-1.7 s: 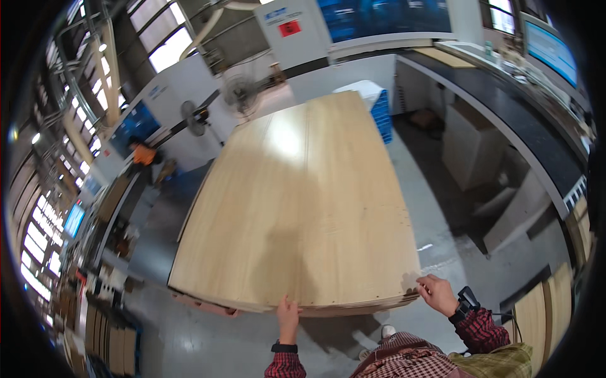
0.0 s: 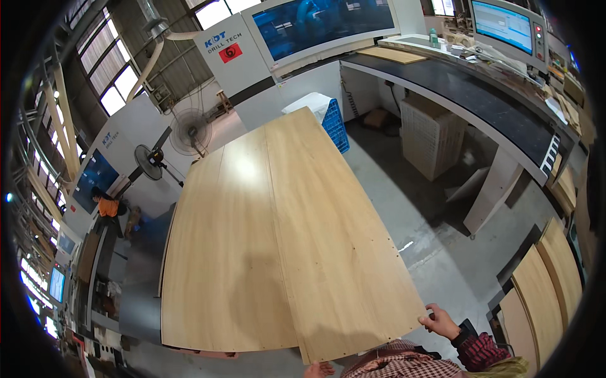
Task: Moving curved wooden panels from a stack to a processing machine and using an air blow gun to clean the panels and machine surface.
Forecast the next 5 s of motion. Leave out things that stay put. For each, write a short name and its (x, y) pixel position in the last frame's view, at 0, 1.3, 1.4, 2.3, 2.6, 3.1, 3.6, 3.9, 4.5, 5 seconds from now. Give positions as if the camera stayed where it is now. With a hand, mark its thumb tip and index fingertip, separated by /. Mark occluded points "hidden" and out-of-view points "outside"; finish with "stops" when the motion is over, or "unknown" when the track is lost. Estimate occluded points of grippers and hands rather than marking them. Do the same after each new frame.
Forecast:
light wooden panel: (331, 217) (339, 244) (340, 243) (334, 243) (333, 247) (334, 241) (278, 217) stops
left hand: (315, 360)/(328, 362) (302, 348)/(289, 337) (303, 348)/(290, 336) (307, 347)/(299, 331) (306, 347)/(299, 333) (306, 346)/(300, 330) (458, 333)/(458, 320) (506, 268)/(507, 256) (457, 189)/(452, 185) (401, 155)/(397, 157)
right hand: (422, 320)/(425, 314) (416, 310)/(419, 286) (416, 310)/(420, 286) (415, 311)/(420, 285) (416, 310)/(415, 287) (417, 307)/(414, 289) (460, 322)/(460, 314) (475, 284)/(471, 281) (470, 228)/(468, 228) (438, 175)/(439, 179)

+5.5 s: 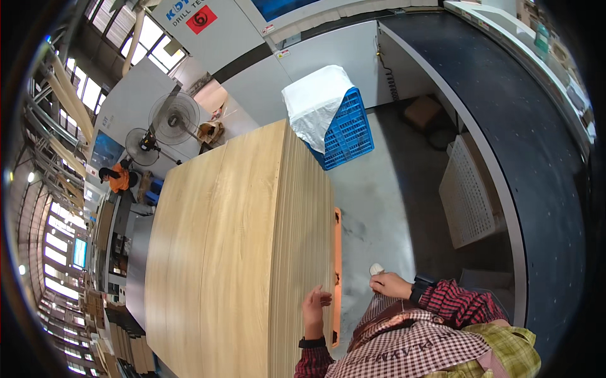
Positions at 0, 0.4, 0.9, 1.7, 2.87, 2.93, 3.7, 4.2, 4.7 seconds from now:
light wooden panel: (239, 260) (239, 260) (255, 269) (261, 258) (246, 229) (245, 225) (208, 278) stops
left hand: (317, 290)/(323, 286) (294, 241)/(301, 240) (275, 239)/(285, 235) (280, 236)/(288, 237) (284, 222)/(271, 214) (283, 221)/(271, 213) (311, 185)/(315, 189) (341, 159)/(343, 165) (340, 108)/(339, 113)
right hand: (373, 285)/(374, 287) (329, 231)/(332, 231) (286, 208)/(290, 209) (287, 202)/(291, 201) (294, 147)/(280, 133) (293, 144)/(281, 129) (304, 126)/(304, 128) (393, 51)/(392, 51) (379, 50)/(379, 51)

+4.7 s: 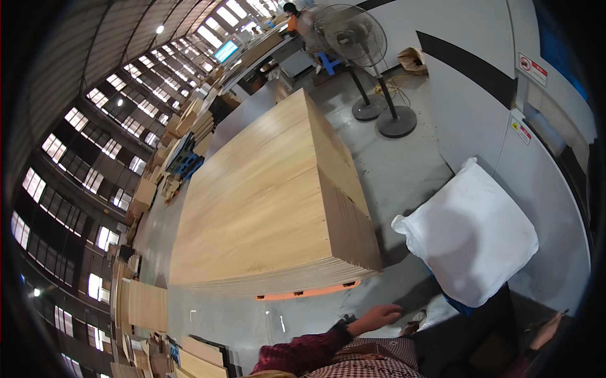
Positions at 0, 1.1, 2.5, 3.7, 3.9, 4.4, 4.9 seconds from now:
yellow air blow gun: hidden (301, 316) (194, 279) (199, 283) (188, 281) (169, 287) (177, 302)
left hand: (397, 315)/(399, 309) (262, 328)/(271, 326) (202, 301)/(208, 299) (182, 271)/(189, 269) (179, 270)/(187, 268) (189, 268)/(197, 268) (201, 270)/(210, 272)
right hand: (556, 316)/(557, 312) (302, 327)/(307, 333) (202, 282)/(208, 289) (205, 291)/(212, 295) (191, 291)/(198, 294) (168, 296)/(179, 293) (179, 313)/(189, 308)

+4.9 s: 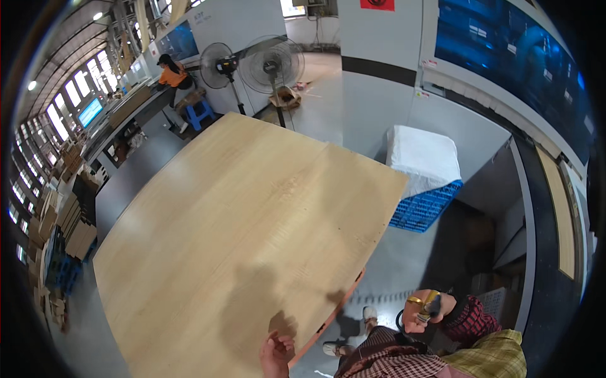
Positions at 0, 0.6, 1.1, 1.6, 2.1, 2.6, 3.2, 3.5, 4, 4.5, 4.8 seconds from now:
yellow air blow gun: (427, 304) (459, 251) (533, 274) (534, 263) (540, 204) (509, 180) (493, 161) (494, 164) hidden hidden hidden
grooved light wooden panel: (561, 208) (561, 208) (561, 208) (561, 208) (561, 208) (561, 208) (561, 208) (561, 208) (582, 237) (570, 250) (565, 253)
left hand: (270, 342)/(280, 334) (366, 240)/(374, 232) (461, 180)/(464, 186) (490, 181)/(491, 187) (488, 177)/(488, 181) (497, 188)/(494, 195) (486, 164)/(485, 167) (487, 191)/(486, 194) (527, 216)/(523, 224) (529, 216)/(522, 233) (520, 209)/(512, 226)
right hand: (441, 318)/(408, 329) (453, 272)/(454, 280) (520, 286)/(513, 280) (522, 274)/(515, 266) (527, 217)/(520, 213) (501, 197)/(506, 197) (517, 195)/(517, 201) (550, 235)/(553, 239) (549, 267)/(554, 273) (532, 256)/(540, 261) (531, 267)/(539, 273)

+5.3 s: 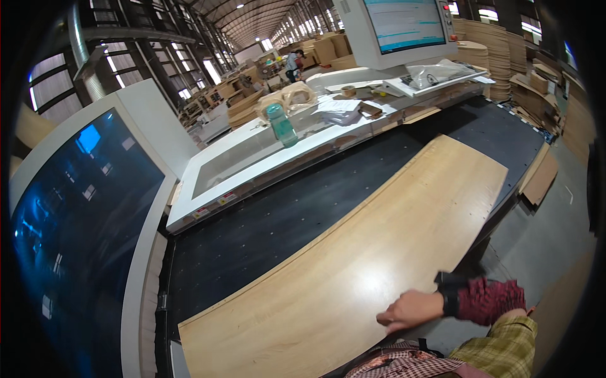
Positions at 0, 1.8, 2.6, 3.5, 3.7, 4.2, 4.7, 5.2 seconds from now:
grooved light wooden panel: (365, 274) (380, 294) (500, 260) hidden hidden hidden hidden hidden
left hand: outside/(308, 374) (283, 377)/(302, 373) (444, 312)/(460, 314) (568, 273)/(567, 280) unknown
right hand: (387, 327)/(383, 311) (411, 205)/(424, 206) unknown

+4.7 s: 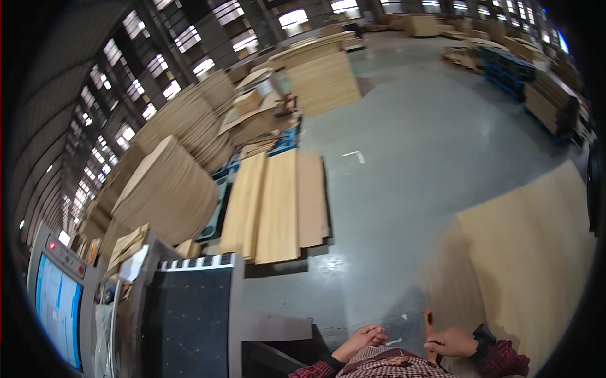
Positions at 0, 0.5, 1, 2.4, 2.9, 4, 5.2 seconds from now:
long light wooden panel: (279, 206) (279, 206) (279, 206) (279, 206) (280, 216) (293, 168) (301, 151)
left hand: (379, 328)/(384, 332) (318, 270)/(325, 271) (286, 235)/(292, 235) (298, 269)/(301, 272) (307, 258)/(310, 259) (298, 225)/(302, 227) (322, 161)/(325, 161)
right hand: (427, 349)/(428, 346) (367, 276)/(367, 279) (304, 215)/(310, 219) (310, 226)/(313, 227) (305, 226)/(308, 228) (318, 173)/(319, 174) (365, 163)/(369, 166)

